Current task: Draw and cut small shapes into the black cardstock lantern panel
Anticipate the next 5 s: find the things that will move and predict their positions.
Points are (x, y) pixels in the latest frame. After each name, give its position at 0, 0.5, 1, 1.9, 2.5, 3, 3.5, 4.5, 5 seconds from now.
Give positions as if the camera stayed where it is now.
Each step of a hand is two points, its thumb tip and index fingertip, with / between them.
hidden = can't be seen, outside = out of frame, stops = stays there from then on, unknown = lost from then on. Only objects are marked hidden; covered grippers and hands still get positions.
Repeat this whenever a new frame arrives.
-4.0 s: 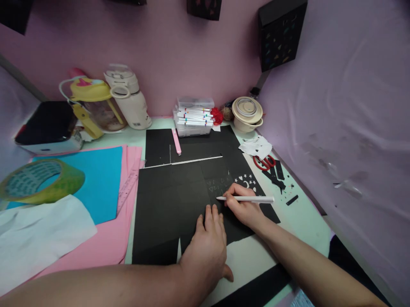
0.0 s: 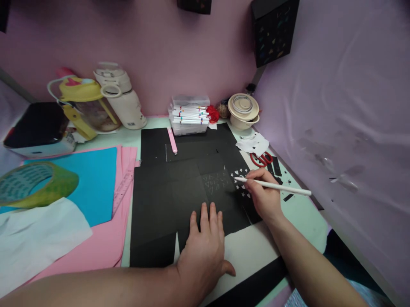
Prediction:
white pen: hidden (256, 204) (261, 199) (246, 208) (249, 197) stops

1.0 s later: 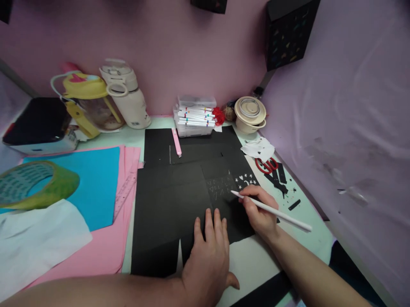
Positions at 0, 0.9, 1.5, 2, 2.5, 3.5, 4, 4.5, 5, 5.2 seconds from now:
white pen: (270, 210) (253, 218) (257, 206) (253, 206) (252, 205) (253, 206) (255, 207) (257, 205) (255, 208) (259, 206)
right hand: (244, 198)/(239, 197) (231, 207)/(227, 205) (235, 199)/(232, 204) (231, 200)/(230, 206) (231, 199)/(229, 203) (231, 199)/(230, 205) (233, 200)/(234, 207) (236, 199)/(236, 207) (233, 201)/(232, 207) (236, 199)/(235, 206)

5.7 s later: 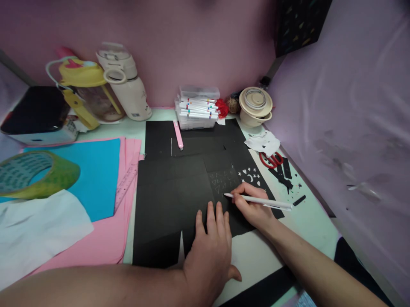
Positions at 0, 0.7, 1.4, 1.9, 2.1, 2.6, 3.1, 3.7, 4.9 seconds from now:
white pen: (258, 200) (258, 201) (260, 201) (268, 196) (263, 200) (256, 203) stops
right hand: (235, 193)/(234, 200) (235, 194)/(234, 200) (237, 194)/(238, 202) (243, 190)/(243, 197) (239, 193)/(238, 200) (234, 196)/(231, 202) (235, 194)/(234, 200) (236, 193)/(235, 200) (235, 196)/(234, 203)

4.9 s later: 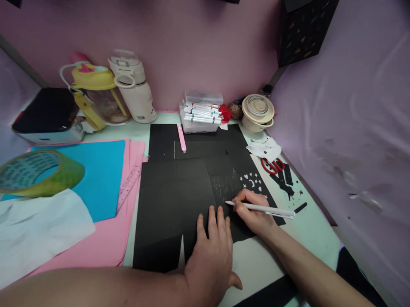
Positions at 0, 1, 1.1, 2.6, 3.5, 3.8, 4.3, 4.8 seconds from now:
white pen: (259, 208) (257, 209) (259, 210) (272, 191) (253, 181) stops
left hand: (243, 284)/(228, 219) (243, 283)/(229, 219) (242, 282)/(229, 220) (241, 279)/(228, 219) (250, 306)/(252, 306) unknown
right hand: (237, 201)/(236, 208) (235, 202)/(234, 209) (236, 201)/(236, 209) (247, 188)/(248, 189) (240, 186)/(245, 194) (240, 185)/(245, 198) stops

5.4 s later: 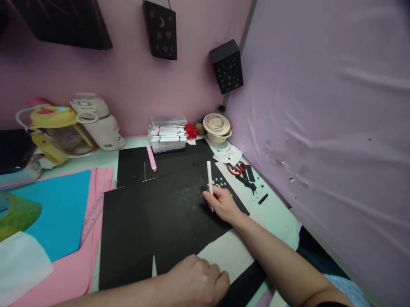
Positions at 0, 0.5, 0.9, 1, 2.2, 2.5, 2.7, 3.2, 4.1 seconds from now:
white pen: (210, 185) (210, 184) (213, 182) (213, 183) (232, 191) (234, 186) (239, 187) (242, 184) (224, 189)
left hand: (212, 288)/(217, 285) outside (203, 285)/(207, 244) (206, 292)/(204, 238) outside/(205, 238) outside/(205, 237) outside/(206, 238) outside/(207, 240) (219, 299)/(208, 239)
right hand: (204, 192)/(211, 203) (204, 193)/(211, 204) (206, 191)/(210, 204) (207, 190)/(210, 203) (213, 187)/(211, 189) (216, 184)/(217, 187) (219, 182)/(221, 180) (221, 184)/(224, 187) (208, 194)/(208, 197)

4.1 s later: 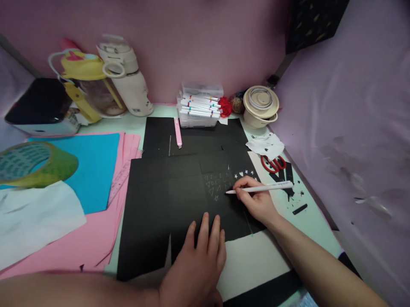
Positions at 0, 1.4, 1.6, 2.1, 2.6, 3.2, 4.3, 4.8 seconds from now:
white pen: (259, 188) (273, 195) (273, 193) (265, 194) (258, 192) (257, 192) (258, 194) (257, 196)
left hand: (229, 297)/(225, 234) (270, 286)/(245, 221) (270, 284)/(247, 220) (271, 284)/(247, 221) (272, 285)/(248, 221) (270, 284)/(247, 219) (270, 282)/(247, 220) unknown
right hand: (237, 188)/(236, 191) (244, 190)/(243, 188) (244, 190)/(245, 192) (241, 192)/(240, 197) (237, 192)/(235, 198) (236, 191)/(234, 198) (234, 194)/(233, 198) (234, 197)/(233, 202)

